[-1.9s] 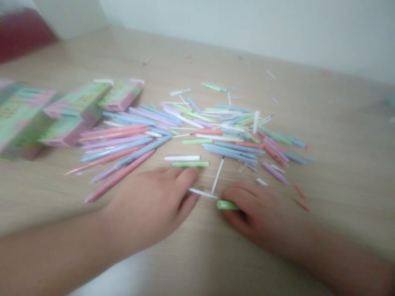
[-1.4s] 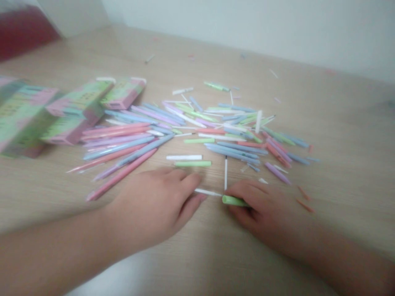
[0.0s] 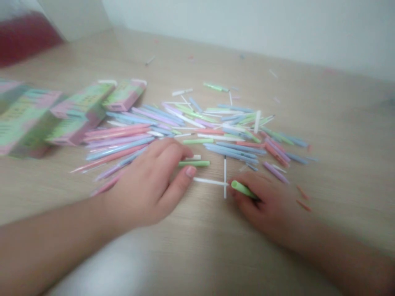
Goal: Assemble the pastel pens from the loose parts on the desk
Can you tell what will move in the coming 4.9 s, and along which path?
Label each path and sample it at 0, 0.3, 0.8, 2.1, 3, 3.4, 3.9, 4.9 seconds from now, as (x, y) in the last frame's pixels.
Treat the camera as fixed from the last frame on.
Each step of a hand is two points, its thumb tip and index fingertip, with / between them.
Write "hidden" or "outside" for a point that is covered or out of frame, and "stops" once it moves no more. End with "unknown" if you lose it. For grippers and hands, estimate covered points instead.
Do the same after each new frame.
white ink refill: (211, 182) (216, 177) (215, 180) (239, 187) (224, 199) (223, 196) (223, 196) hidden
green pen barrel: (194, 164) (194, 164) (207, 169) (215, 182) (205, 192) (201, 189) (201, 189) (215, 198)
green tapered pen section: (243, 190) (250, 178) (242, 182) (277, 199) (262, 205) (253, 206) (247, 206) (245, 208)
left hand: (194, 175)/(195, 165) (198, 172)/(196, 166) (200, 168)/(202, 166) (209, 185)/(206, 186) (216, 197)/(197, 196) (211, 194)/(194, 195) (211, 194)/(194, 195) (211, 201)/(209, 200)
right hand: (235, 190)/(231, 196) (236, 176)/(239, 184) (236, 183)/(231, 181) (258, 191)/(255, 195) (253, 214)/(246, 210) (250, 211)/(249, 216) (244, 213)/(243, 218) (241, 212)/(231, 209)

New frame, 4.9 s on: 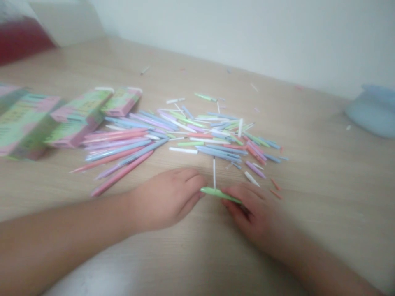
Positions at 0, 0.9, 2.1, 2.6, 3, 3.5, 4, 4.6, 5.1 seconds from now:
white ink refill: hidden hidden (216, 190) (217, 188) (217, 188) (218, 182) (217, 184) stops
green pen barrel: (206, 191) (200, 187) (194, 184) (193, 182) stops
green tapered pen section: (230, 197) (232, 196) (241, 202) (258, 196) (255, 189) (228, 174) (228, 175) (228, 176) (236, 186)
white refill with dark tip: (214, 173) (214, 173) (214, 173) (214, 173) (214, 173) (214, 173) (219, 172) (221, 171) (224, 173)
left hand: (202, 194)/(200, 194) (201, 192)/(206, 185) (204, 188)/(189, 191) (203, 186)/(188, 189) (204, 186)/(189, 189) (203, 180)/(188, 187) (204, 182)/(188, 187) stops
right hand: (227, 202)/(219, 199) (229, 201)/(224, 199) (241, 206)/(235, 179) (255, 197)/(250, 191) (252, 191)/(252, 185) (222, 191)/(215, 177) (221, 193)/(213, 186) (229, 193)/(219, 189) (236, 190)/(233, 194)

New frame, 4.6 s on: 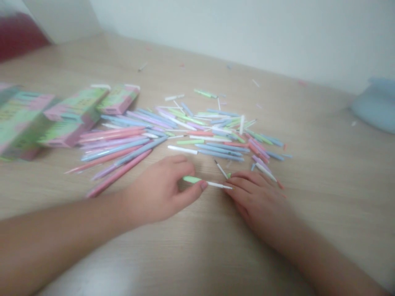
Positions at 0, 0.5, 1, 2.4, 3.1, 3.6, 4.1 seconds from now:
white ink refill: (218, 185) (218, 186) (217, 187) (217, 190) (211, 200) (202, 224) (203, 217)
green tapered pen section: (230, 175) (238, 185) stops
left hand: (204, 183)/(188, 187) (204, 184)/(188, 188) (203, 186)/(186, 189) (204, 188)/(187, 189) (202, 200)/(193, 203) (215, 248)/(190, 217) (215, 229)/(195, 218)
right hand: (231, 193)/(220, 189) (238, 189)/(235, 194) (241, 192)/(240, 194) (238, 196)/(233, 199) (231, 211)/(223, 213) (220, 255)/(215, 257) (235, 245)/(228, 216)

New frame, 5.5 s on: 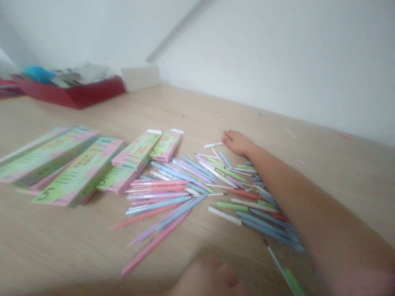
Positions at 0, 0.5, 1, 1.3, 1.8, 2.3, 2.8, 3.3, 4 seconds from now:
white ink refill: hidden hidden hidden outside outside outside (242, 294) (241, 290) hidden
green tapered pen section: hidden hidden hidden hidden (322, 284) outside outside outside outside
right hand: (222, 142)/(222, 135) (218, 149)/(218, 142) (210, 164)/(214, 162) (214, 161)/(216, 162) (328, 278)/(321, 269) outside outside outside outside

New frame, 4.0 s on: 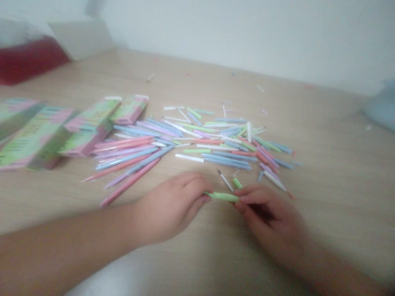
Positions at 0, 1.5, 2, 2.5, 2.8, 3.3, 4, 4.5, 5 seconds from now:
green pen barrel: (209, 194) (212, 203) (214, 201) (215, 189) (219, 190) (240, 176) (221, 182) (231, 188) (233, 177)
green tapered pen section: (228, 197) (230, 206) (230, 203) (232, 193) (231, 193) (246, 179) (236, 192) (237, 191) (245, 185)
left hand: (207, 197)/(211, 197) (215, 208)/(217, 206) (216, 207)/(218, 204) (219, 196)/(222, 192) (220, 199)/(219, 193) (235, 181)/(230, 176) (230, 190)/(214, 182) (233, 189)/(218, 186) (236, 185)/(224, 175)
right hand: (240, 203)/(240, 204) (237, 209)/(240, 217) (236, 206)/(237, 213) (235, 195)/(231, 190) (235, 198)/(235, 198) (244, 185)/(245, 201) (237, 196)/(231, 202) (241, 194)/(236, 199) (244, 187)/(240, 176)

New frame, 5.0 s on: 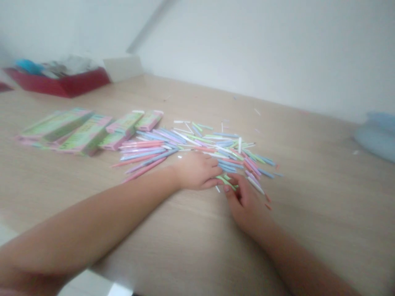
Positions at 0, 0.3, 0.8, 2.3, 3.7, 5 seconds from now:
bunch of blue pen parts: (227, 165) (227, 165) (227, 165) (218, 174) (227, 178) (233, 181)
left hand: (222, 183)/(214, 176) (203, 150)/(197, 146) (176, 139)/(174, 130) (216, 179)/(219, 168) (218, 180)/(216, 176) (219, 181)/(222, 176)
right hand: (227, 185)/(226, 177) (228, 185)/(232, 171) (226, 188)/(228, 175) (225, 168)/(222, 157) (190, 137)/(194, 136) (200, 123)/(199, 127)

